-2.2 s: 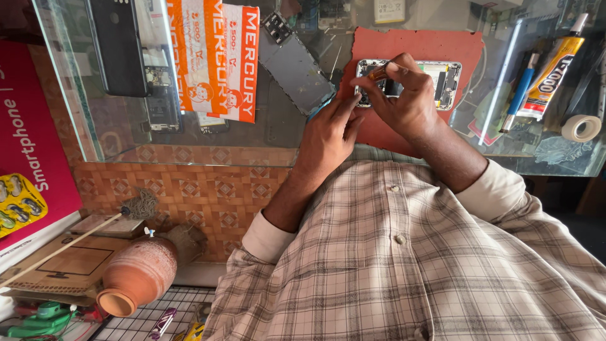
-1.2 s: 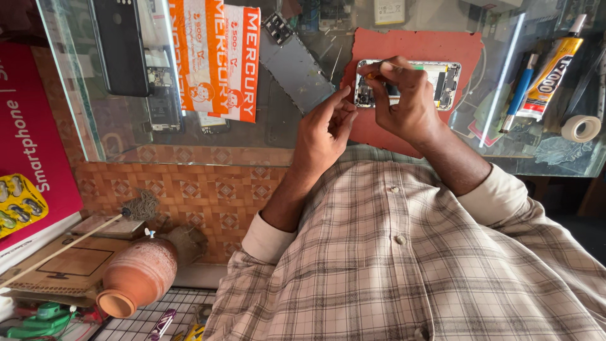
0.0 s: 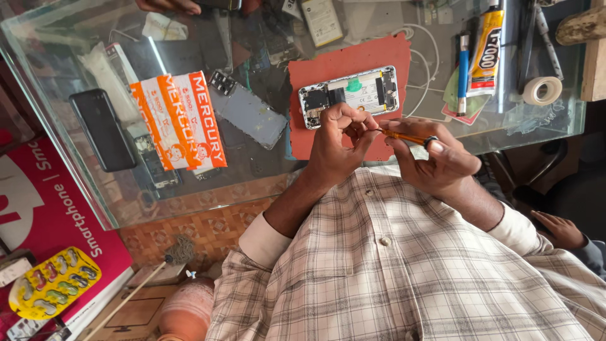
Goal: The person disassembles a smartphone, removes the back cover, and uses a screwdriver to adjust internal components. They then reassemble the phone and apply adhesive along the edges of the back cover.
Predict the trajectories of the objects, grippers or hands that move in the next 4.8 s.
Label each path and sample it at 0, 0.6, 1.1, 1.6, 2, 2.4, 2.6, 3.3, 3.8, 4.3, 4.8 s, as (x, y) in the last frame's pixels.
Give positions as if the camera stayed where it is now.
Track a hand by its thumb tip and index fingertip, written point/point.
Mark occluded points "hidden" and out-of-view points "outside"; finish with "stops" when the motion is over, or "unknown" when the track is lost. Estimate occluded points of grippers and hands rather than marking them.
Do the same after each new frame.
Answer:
orange precision screwdriver: (409, 138) (421, 59) (415, 62) (404, 63) (412, 64) (402, 66) (413, 62) (452, 71) (435, 95) (443, 101) (396, 161)
left hand: (374, 131)/(354, 113) (382, 94)/(384, 55) (380, 90)/(379, 58) (392, 115)/(372, 80) (394, 118)/(383, 78) (394, 115)/(385, 77) (393, 115)/(385, 76) (345, 103)/(341, 83) (269, 116)/(264, 113) (272, 113)/(268, 114) (327, 163)/(306, 156)
right hand: (392, 138)/(437, 139) (410, 72)/(442, 53) (408, 70)/(434, 55) (398, 72)/(426, 60) (396, 68)/(429, 51) (396, 71)/(423, 59) (389, 74)/(428, 64) (428, 77)/(497, 62) (417, 100)/(468, 86) (423, 110)/(479, 96) (380, 164)/(427, 150)

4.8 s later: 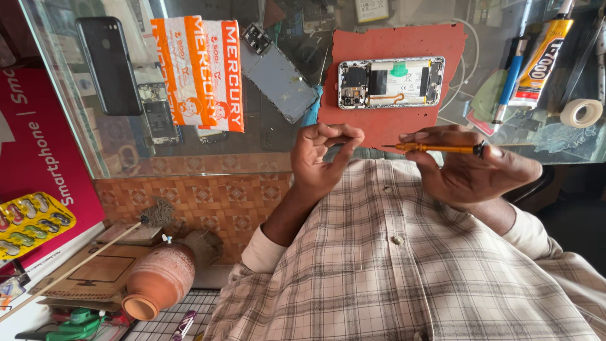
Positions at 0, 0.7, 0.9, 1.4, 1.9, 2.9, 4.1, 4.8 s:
orange precision screwdriver: (438, 148) (423, 163) (416, 167) (392, 144) (416, 154) (407, 131) (374, 88) (357, 92)
left hand: (352, 142)/(334, 130) (370, 153)/(341, 146) (369, 153)/(339, 146) (358, 135)/(330, 128) (363, 142)/(329, 140) (368, 139)/(326, 132) (341, 114)/(345, 99) (338, 116)/(343, 100)
right hand: (414, 149)/(484, 138) (399, 164)/(413, 157) (392, 166)/(420, 163) (380, 143)/(408, 146) (396, 159)/(402, 144) (394, 137)/(433, 124) (372, 95)/(384, 78) (349, 94)/(365, 82)

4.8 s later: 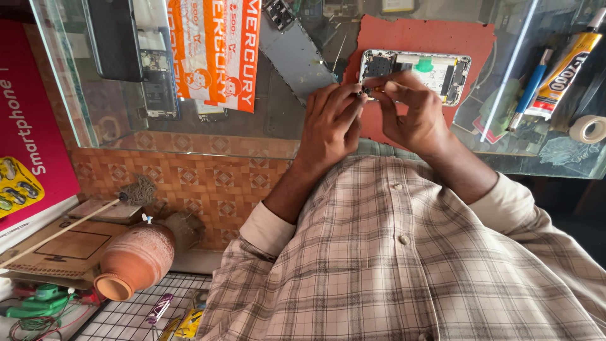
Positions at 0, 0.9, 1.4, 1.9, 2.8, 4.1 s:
opened white-framed smartphone: (415, 78) (418, 75) (418, 75) (412, 82) (226, 60) (214, 68)
orange precision screwdriver: (377, 89) (387, 88) (459, 66) (528, 45) stops
gray phone back panel: (297, 55) (299, 60) (305, 68) (309, 41) (189, 91) (191, 82)
orange Mercury packets: (215, 51) (215, 51) (215, 52) (210, 63) (180, 55) (180, 55)
left hand: (353, 112)/(362, 96) (287, 35)/outside (287, 51)/(271, 16) (289, 40)/(271, 26) (173, 48)/(166, 21) (400, 113)/(404, 96)
right hand: (369, 91)/(394, 80) (375, 93)/(407, 75) (519, 44)/outside (405, 112)/(414, 44) (233, 66)/(249, 49) (425, 83)/(425, 69)

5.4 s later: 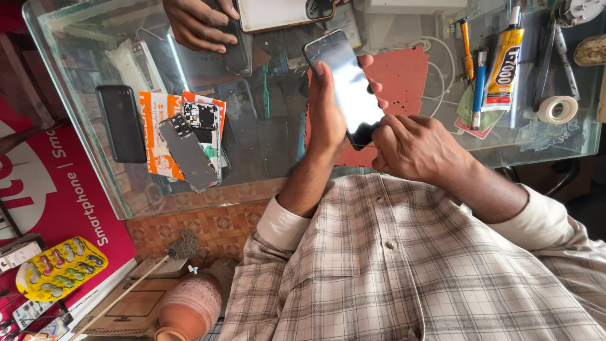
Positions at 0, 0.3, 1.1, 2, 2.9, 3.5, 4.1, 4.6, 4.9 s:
dark blue Redmi smartphone: (345, 89) (317, 76) (386, 103) (395, 89) (380, 102) (381, 98) (381, 98) (370, 110) (351, 108)
yellow T-7000 glue tube: (504, 70) (504, 70) (504, 70) (504, 70) (504, 70) (448, 118) (570, 74) (454, 69) (478, 49)
small white glue cap: (515, 16) (515, 16) (515, 16) (515, 16) (515, 16) (398, 109) (470, 92) hidden hidden
left hand: (317, 64)/(359, 57) (282, 56)/(330, 38) (380, 125)/(384, 82) (383, 109)/(388, 79) (400, 125)/(379, 72) (402, 112)/(411, 95) (460, 106)/(442, 73) (380, 127)/(362, 83) (368, 119)/(359, 85)
right hand: (378, 144)/(388, 141) (373, 174)/(389, 162) (385, 127)/(406, 93) (401, 115)/(426, 68) (543, 30)/(573, 23) (433, 139)/(428, 104) (555, 90)/(580, 81) (416, 102)/(421, 76) (470, 82)/(458, 70)

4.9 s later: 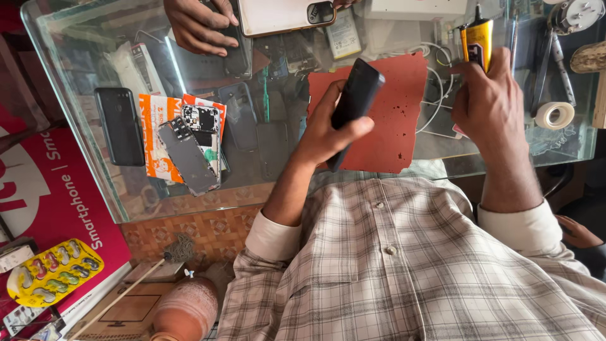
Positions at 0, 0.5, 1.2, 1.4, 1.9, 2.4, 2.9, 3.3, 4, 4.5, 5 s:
dark blue Redmi smartphone: (352, 112) (376, 113) (380, 121) (380, 119) (379, 99) (370, 103) (381, 90) (358, 95) (369, 103) stops
yellow T-7000 glue tube: (477, 55) (459, 65) stops
left hand: (368, 123)/(360, 88) (381, 117)/(391, 90) (378, 128)/(391, 92) (379, 125)/(391, 93) (378, 127)/(361, 78) (368, 120)/(383, 75) (366, 112)/(316, 60) (368, 113)/(348, 69) (375, 130)/(360, 80) (378, 133)/(353, 78) (376, 128)/(351, 77)
right hand: (468, 87)/(457, 75) (390, 118)/(414, 68) (404, 110)/(417, 81) (404, 106)/(417, 79) (425, 102)/(442, 60) (410, 116)/(418, 85) (393, 112)/(394, 95) (375, 146)/(373, 102) (370, 148)/(370, 106) (378, 151)/(377, 104) (383, 149)/(383, 105)

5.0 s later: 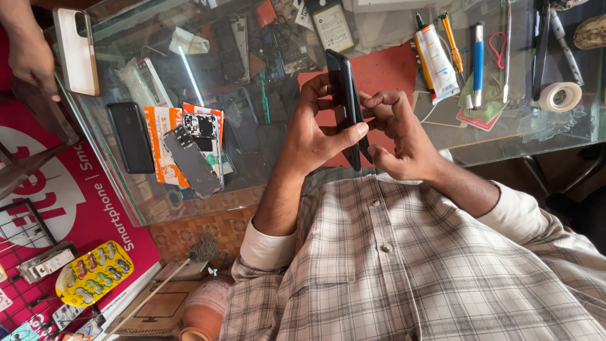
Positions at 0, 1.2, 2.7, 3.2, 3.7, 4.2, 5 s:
dark blue Redmi smartphone: (346, 109) (343, 126) (351, 100) (354, 95) (344, 88) (301, 81) (323, 71)
yellow T-7000 glue tube: (437, 63) (437, 63) (437, 63) (437, 63) (437, 63) (430, 61) (471, 116)
left hand: (364, 128)/(338, 78) (348, 168)/(327, 82) (352, 135)/(315, 50) (355, 123)/(326, 57) (336, 115)/(316, 61) (301, 109)/(266, 60) (332, 93)/(283, 44)
right hand: (376, 148)/(372, 104) (395, 122)/(368, 112) (389, 139)/(393, 88) (401, 128)/(403, 82) (496, 78)/(476, 44) (436, 79)/(451, 68) (487, 121)/(483, 89)

